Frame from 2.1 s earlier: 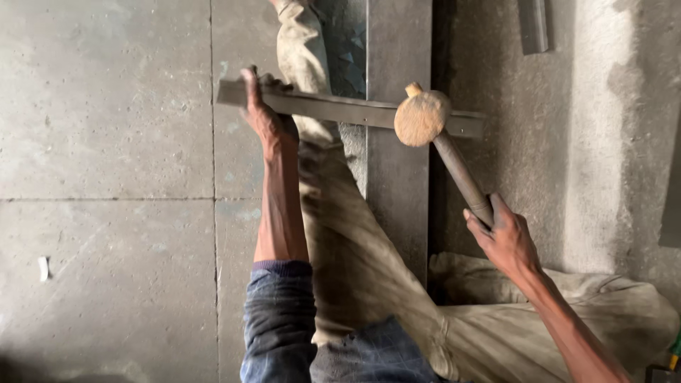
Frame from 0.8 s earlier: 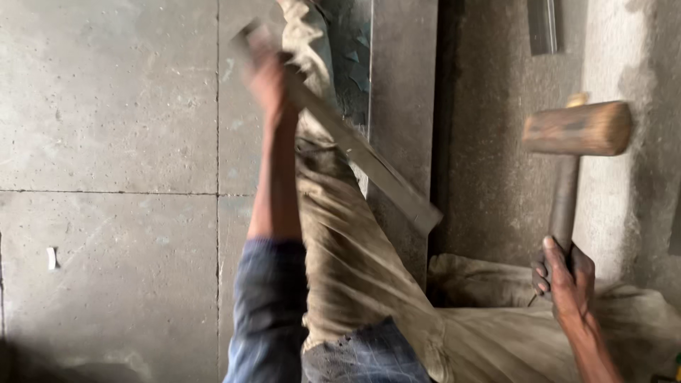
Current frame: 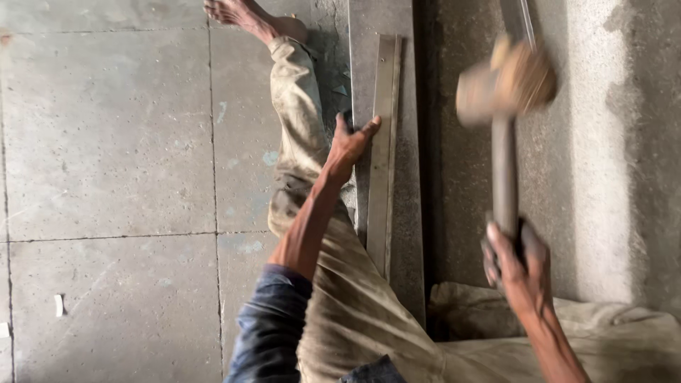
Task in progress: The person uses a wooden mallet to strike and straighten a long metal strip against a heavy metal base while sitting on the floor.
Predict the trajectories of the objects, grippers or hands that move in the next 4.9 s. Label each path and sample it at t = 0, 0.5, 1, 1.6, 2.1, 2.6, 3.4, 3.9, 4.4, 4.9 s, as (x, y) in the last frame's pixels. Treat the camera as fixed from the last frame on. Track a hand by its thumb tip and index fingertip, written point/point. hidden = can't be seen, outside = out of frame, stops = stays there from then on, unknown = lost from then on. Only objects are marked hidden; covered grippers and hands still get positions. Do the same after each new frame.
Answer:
wooden mallet: (505, 112) (576, 53) outside (409, 10) outside (545, 185) (484, 134) (455, 121) (508, 116) (629, 180)
long folded metal strip: (384, 157) (394, 166) (403, 171) (396, 145) (386, 155) (381, 149) (391, 184) (422, 180) (422, 186) (427, 191)
small dark metal piece: hidden hidden hidden hidden hidden hidden (326, 82) (334, 98) (332, 118) (342, 118)
left hand: (379, 118)/(341, 105) (383, 117)/(361, 114) (389, 118)/(363, 115) (385, 104)/(359, 101) (376, 115)/(351, 115) (367, 147)/(341, 127) (345, 79)/(344, 79) (351, 88)/(350, 98) (347, 100)/(344, 100) (358, 111)/(352, 122)
right hand: (489, 228)/(489, 233) (497, 176)/(498, 180) (479, 140)/(481, 149) (440, 110)/(454, 113) (453, 94)/(458, 111) (476, 203)/(483, 194) (491, 255)/(494, 244) (494, 213)/(509, 209) (508, 220)/(516, 214) (512, 209)/(515, 208)

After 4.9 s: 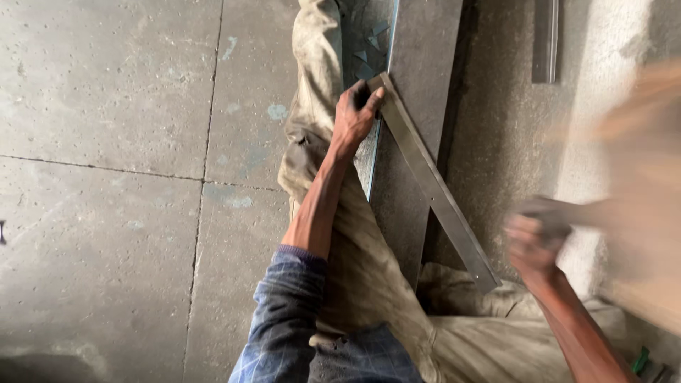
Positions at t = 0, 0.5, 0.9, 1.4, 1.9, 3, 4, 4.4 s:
wooden mallet: (633, 197) (446, 124) (455, 113) (486, 103) (554, 167) (519, 69) (500, 123) (438, 99)
long folded metal strip: (433, 183) (440, 179) (438, 184) (437, 189) (398, 137) (415, 126) (424, 129) (435, 124)
small dark metal piece: (362, 96) (362, 84) (359, 87) (365, 92) (336, 74) (333, 94) (344, 95) (348, 76)
left hand: (381, 92)/(369, 102) (383, 82)/(377, 90) (383, 80)/(379, 87) (381, 89)/(373, 102) (363, 58)/(337, 55) (350, 77)/(328, 79) (357, 84)/(351, 95) (368, 64)/(363, 77)
right hand: (523, 209)/(522, 210) (477, 196)/(498, 185) (484, 200)/(501, 193) (484, 182)/(493, 185) (526, 256)/(528, 260) (503, 211)/(502, 213) (502, 188)/(501, 200) (466, 189)/(481, 198)

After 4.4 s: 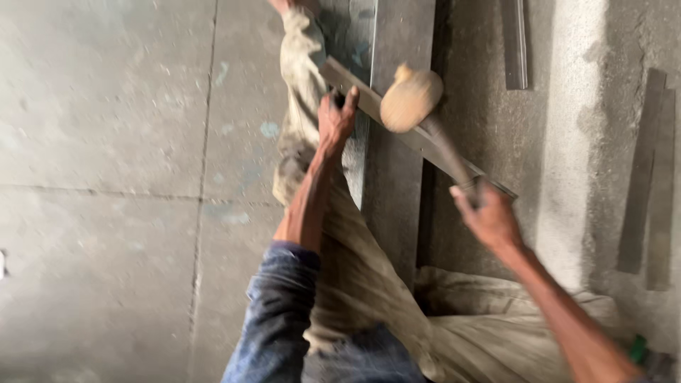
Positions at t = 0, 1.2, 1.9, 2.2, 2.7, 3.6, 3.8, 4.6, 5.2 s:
wooden mallet: (421, 115) (454, 100) (535, 217) (481, 183) (492, 59) (519, 94) (425, 118) (446, 77) (589, 94)
long folded metal strip: (420, 138) (413, 159) (407, 149) (365, 143) (389, 145) (397, 135) (401, 128) (404, 129) (359, 141)
small dark metal piece: (337, 99) (336, 65) hidden hidden hidden hidden hidden hidden hidden
left hand: (355, 88)/(351, 100) (355, 67)/(344, 61) (344, 180)/(329, 159) (301, 157)/(288, 163) (330, 159)/(316, 153) (320, 147)/(311, 156) (330, 144)/(321, 148) (328, 143)/(313, 151) (280, 154)/(271, 166)
right hand: (454, 195)/(469, 203) (467, 171)/(475, 173) (518, 296)/(509, 301) (497, 274)/(485, 280) (491, 182)/(492, 186) (484, 183)/(489, 193) (469, 179)/(477, 187) (479, 179)/(486, 181) (487, 171)/(498, 187)

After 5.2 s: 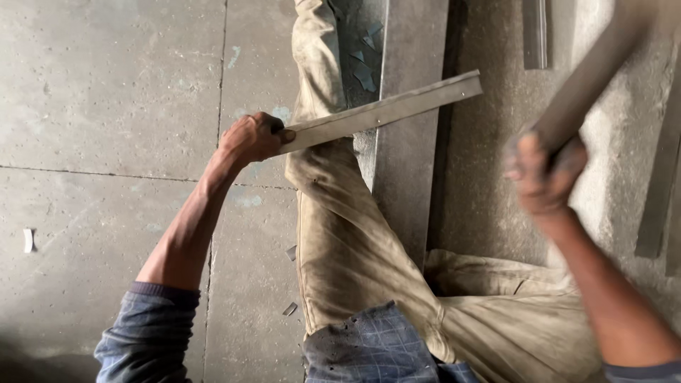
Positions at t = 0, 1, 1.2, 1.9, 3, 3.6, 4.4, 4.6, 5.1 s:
wooden mallet: (606, 53) (465, 24) (455, 84) (651, 68) (512, 111) (485, 157) (550, 6) outside (500, 44)
long folded metal strip: (367, 116) (346, 134) (337, 118) (337, 138) (314, 142) (385, 70) (396, 63) (390, 64) (396, 67)
left hand: (288, 131)/(279, 143) (263, 126)/(246, 127) (258, 126)/(251, 136) (249, 146)/(240, 158) (218, 169)/(216, 171) (383, 157)/(370, 156) (386, 157)/(389, 86) (386, 158)/(386, 85) (388, 150)/(388, 79)
right hand: (496, 141)/(507, 157) (505, 115)/(507, 135) (492, 143)/(488, 156) (567, 163)/(550, 177) (521, 188)/(526, 212) (487, 222)/(477, 241) (503, 92)/(500, 97) (452, 75)/(466, 77) (474, 113)/(471, 134)

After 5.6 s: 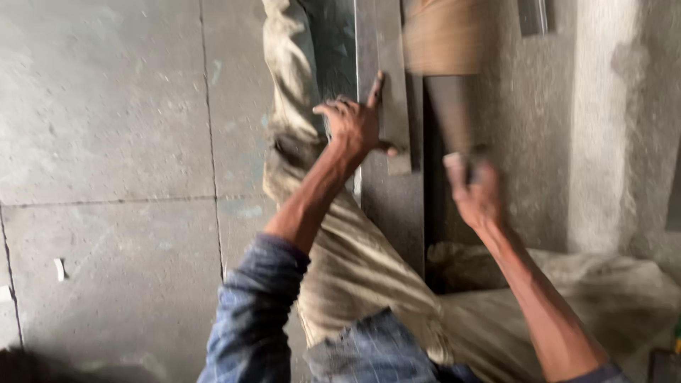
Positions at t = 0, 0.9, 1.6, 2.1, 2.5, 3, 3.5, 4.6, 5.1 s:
wooden mallet: (451, 59) (498, 93) (424, 158) (476, 126) (503, 108) (503, 108) (503, 108) (503, 108) (491, 125)
long folded metal strip: (392, 59) (392, 60) (392, 59) (375, 127) (422, 67) outside outside outside hidden
long folded metal strip: (534, 16) (534, 16) (534, 16) (534, 16) (534, 16) (534, 16) outside (420, 100) (399, 113)
small dark metal piece: hidden hidden hidden hidden (306, 156) (292, 128) (358, 114) hidden hidden
left hand: (395, 157)/(375, 74) (365, 100)/(377, 61) (346, 98)/(371, 70) (342, 165)/(366, 137) (311, 160)/(311, 135) (296, 127)/(295, 120) (354, 115)/(356, 108) (382, 135)/(379, 107) (345, 81)/(351, 56)
right hand: (455, 150)/(462, 163) (486, 232)/(490, 256) (464, 254)/(478, 254) (478, 198)/(502, 187) (437, 172)/(438, 167) (507, 147)/(511, 125) (493, 24)/(496, 28) (467, 173)/(472, 163) (474, 186)/(493, 176)

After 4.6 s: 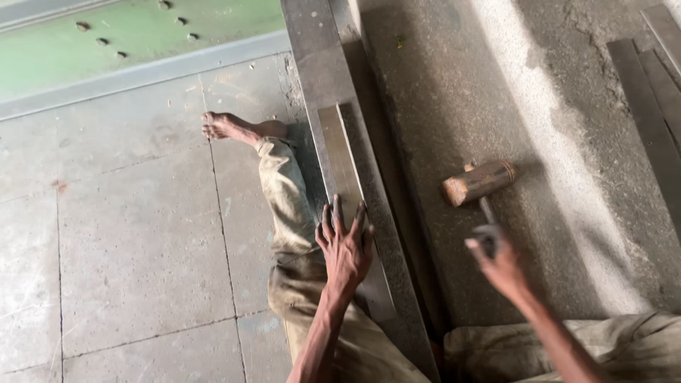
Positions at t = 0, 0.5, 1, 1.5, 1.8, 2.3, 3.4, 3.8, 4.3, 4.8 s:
wooden mallet: (482, 194) (483, 197) (479, 192) (489, 194) (532, 165) (491, 184) (413, 178) (412, 180) (461, 169) (513, 203)
long folded metal strip: (354, 207) (358, 213) (379, 230) (383, 226) (341, 159) (342, 159) (303, 235) (301, 236) (298, 247) (302, 243)
left hand: (368, 226)/(361, 203) (333, 186)/(335, 166) (377, 214)/(359, 176) (384, 191)/(387, 181) (299, 194)/(294, 195) (307, 186)/(312, 149) (322, 237)/(312, 237) (308, 238)/(299, 243) (294, 243)/(291, 243) (303, 243)/(299, 242)
right hand: (470, 247)/(475, 235) (495, 256)/(514, 243) (490, 253)/(507, 241) (488, 250)/(496, 240) (519, 228)/(526, 229) (498, 239)/(506, 240) (489, 187)/(487, 167) (497, 193)/(501, 177) (545, 210)/(547, 186) (567, 273)/(577, 260)

